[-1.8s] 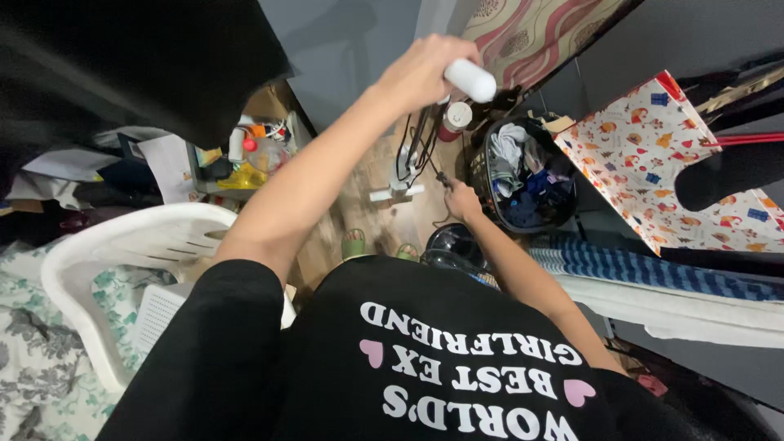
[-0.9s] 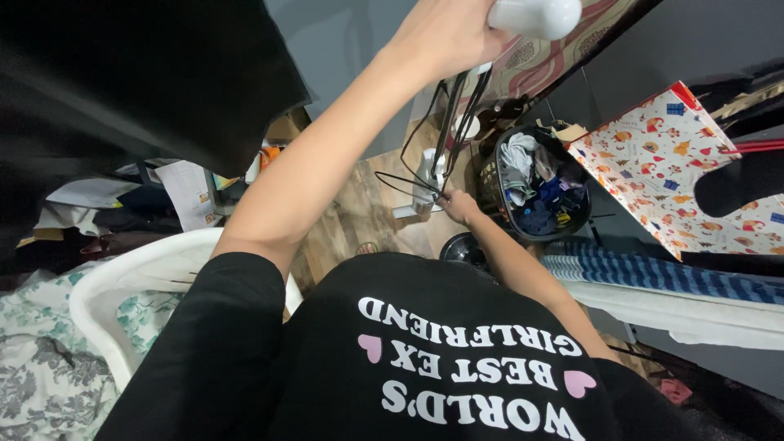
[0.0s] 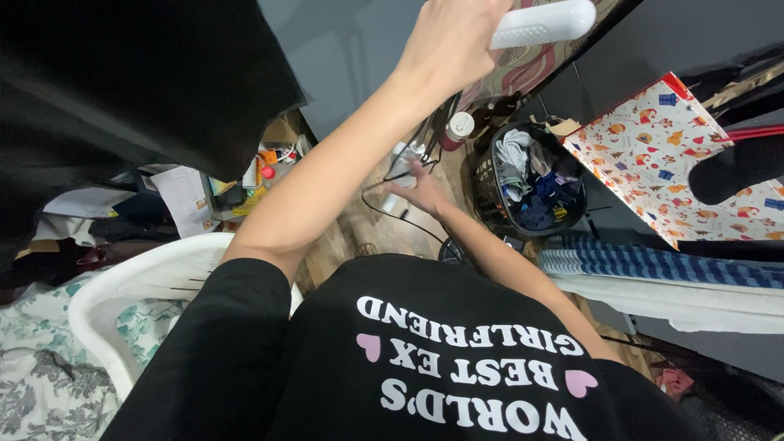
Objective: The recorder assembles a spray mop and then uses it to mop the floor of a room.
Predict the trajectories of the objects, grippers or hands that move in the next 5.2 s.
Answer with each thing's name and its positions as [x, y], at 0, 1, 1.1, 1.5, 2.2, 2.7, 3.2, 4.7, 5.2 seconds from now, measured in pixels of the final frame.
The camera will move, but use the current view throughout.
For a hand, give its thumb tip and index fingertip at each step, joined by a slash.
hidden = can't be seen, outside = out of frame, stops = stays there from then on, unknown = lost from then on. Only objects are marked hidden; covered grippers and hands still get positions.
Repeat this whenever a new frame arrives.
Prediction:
white stick vacuum cleaner: [435, 129] [431, 133] [430, 134] [429, 136] [428, 146] [425, 147] [428, 160] hidden [425, 131]
black power cord: [398, 184] [420, 185] [411, 186] [392, 200] [434, 175] [471, 149] [488, 126] [410, 173] [413, 187]
right hand: [387, 188]/[407, 157] [429, 192]/[442, 184] [421, 188]/[418, 194] [408, 191]/[403, 197] [463, 107]/[470, 130] [495, 65]/[492, 84] [489, 61]/[489, 84] [404, 170]/[410, 155] [393, 133]/[392, 137]

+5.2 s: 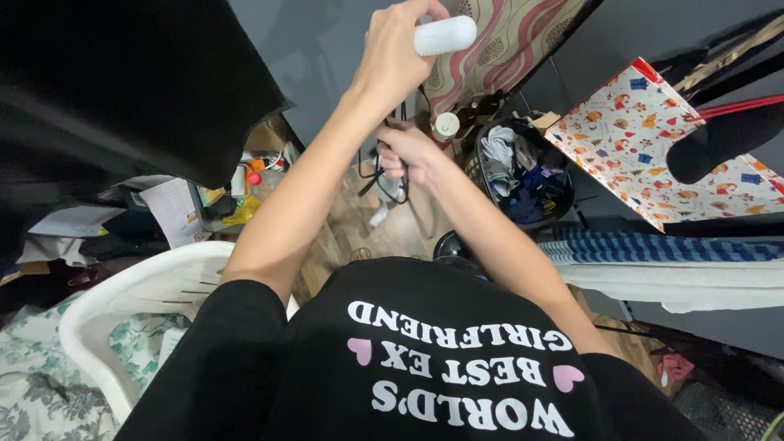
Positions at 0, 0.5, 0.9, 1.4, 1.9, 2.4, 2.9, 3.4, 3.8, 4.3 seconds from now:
white stick vacuum cleaner: [399, 123] [397, 183] [396, 160] [396, 170] [390, 161] [386, 143] [381, 134] [371, 152] [350, 166] [355, 145]
black power cord: [394, 181] [391, 182] [420, 184] [405, 186] [429, 209] [415, 198] [405, 157] [425, 169] [437, 200] [427, 173]
left hand: [430, 46]/[443, 17] [433, 75]/[450, 50] [437, 119]/[432, 91] [424, 121]/[412, 103] [414, 83]/[394, 75] [438, 31]/[412, 32] [416, 35]/[385, 28] [392, 64]/[367, 58] [377, 100]/[356, 96] [372, 105]/[352, 102]
right hand: [371, 128]/[371, 133] [387, 133]/[403, 137] [411, 135]/[413, 138] [415, 128]/[419, 136] [453, 168]/[465, 175] [416, 193]/[433, 184] [383, 107]/[375, 109] [446, 124]/[447, 137] [457, 170]/[472, 174] [455, 146]/[460, 149]

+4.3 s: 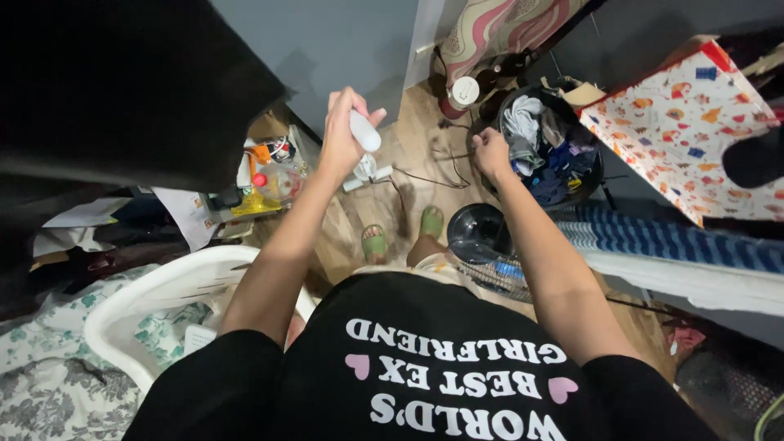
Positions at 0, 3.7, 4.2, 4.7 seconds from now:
black power cord: [443, 165] [404, 152] stops
right hand: [475, 136]/[480, 138] [422, 65]/[420, 72] stops

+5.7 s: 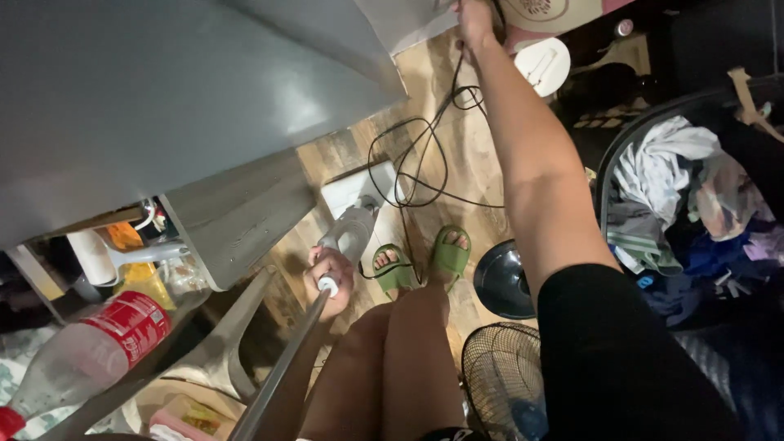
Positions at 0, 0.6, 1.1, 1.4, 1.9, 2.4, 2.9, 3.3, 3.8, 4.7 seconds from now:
white stick vacuum cleaner: [331, 277] [318, 278] [365, 366] [373, 392] outside outside outside outside outside outside
left hand: [349, 267]/[336, 265] [330, 267]/[328, 267] [386, 337]/[376, 297] [383, 315]/[384, 307] [373, 358]/[376, 375] outside outside outside outside outside
right hand: outside/[455, 9] [425, 84]/[440, 61] outside/[339, 405] outside outside outside outside outside outside outside

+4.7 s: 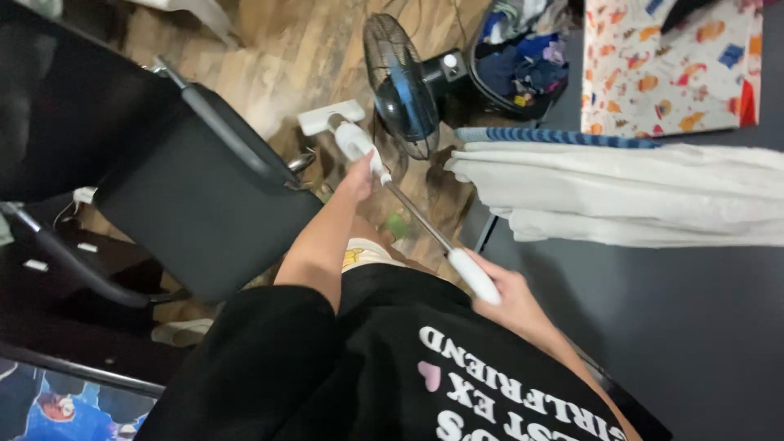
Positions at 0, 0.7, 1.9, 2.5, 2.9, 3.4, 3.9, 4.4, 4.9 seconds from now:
white stick vacuum cleaner: [392, 186] [306, 144] [274, 16] [277, 0] outside outside outside outside outside
left hand: [371, 148]/[379, 155] [332, 167]/[344, 175] [284, 61]/[291, 64] [310, 52]/[316, 57] outside outside outside outside outside
right hand: [470, 301]/[462, 252] [322, 193]/[321, 178] [276, 66]/[281, 75] [304, 60]/[304, 53] outside outside outside [306, 38]/[311, 27] outside

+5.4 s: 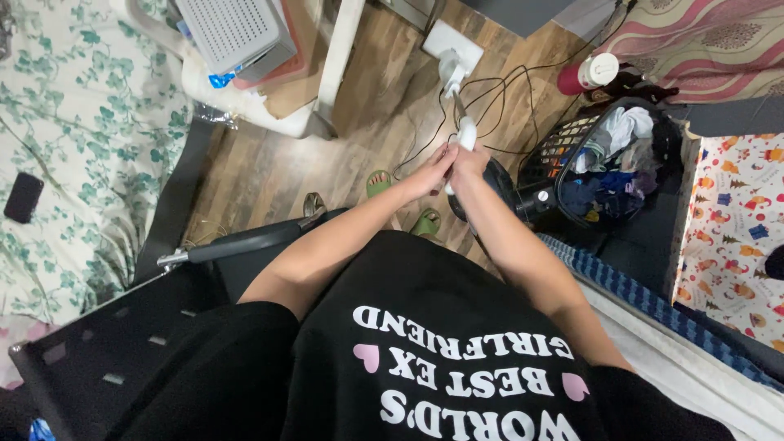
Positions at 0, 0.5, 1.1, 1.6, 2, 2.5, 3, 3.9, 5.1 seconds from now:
white stick vacuum cleaner: [457, 100] [462, 78] [455, 73] [453, 93] [490, 98] [520, 122] [542, 97] [552, 88] [622, 77]
left hand: [456, 152]/[450, 141] [447, 150]/[443, 143] [434, 145]/[427, 128] [428, 148]/[428, 142] [445, 156]/[442, 145] [455, 159]/[452, 148] [456, 156]/[450, 144] [516, 149]/[515, 131] [555, 149]/[547, 131]
right hand: [457, 143]/[459, 138] [451, 121]/[453, 126] [438, 105]/[440, 109] [439, 136]/[448, 139] [493, 146]/[502, 152] [522, 160]/[525, 166] [551, 124]/[557, 131] [539, 108]/[545, 116] [633, 123]/[639, 124]

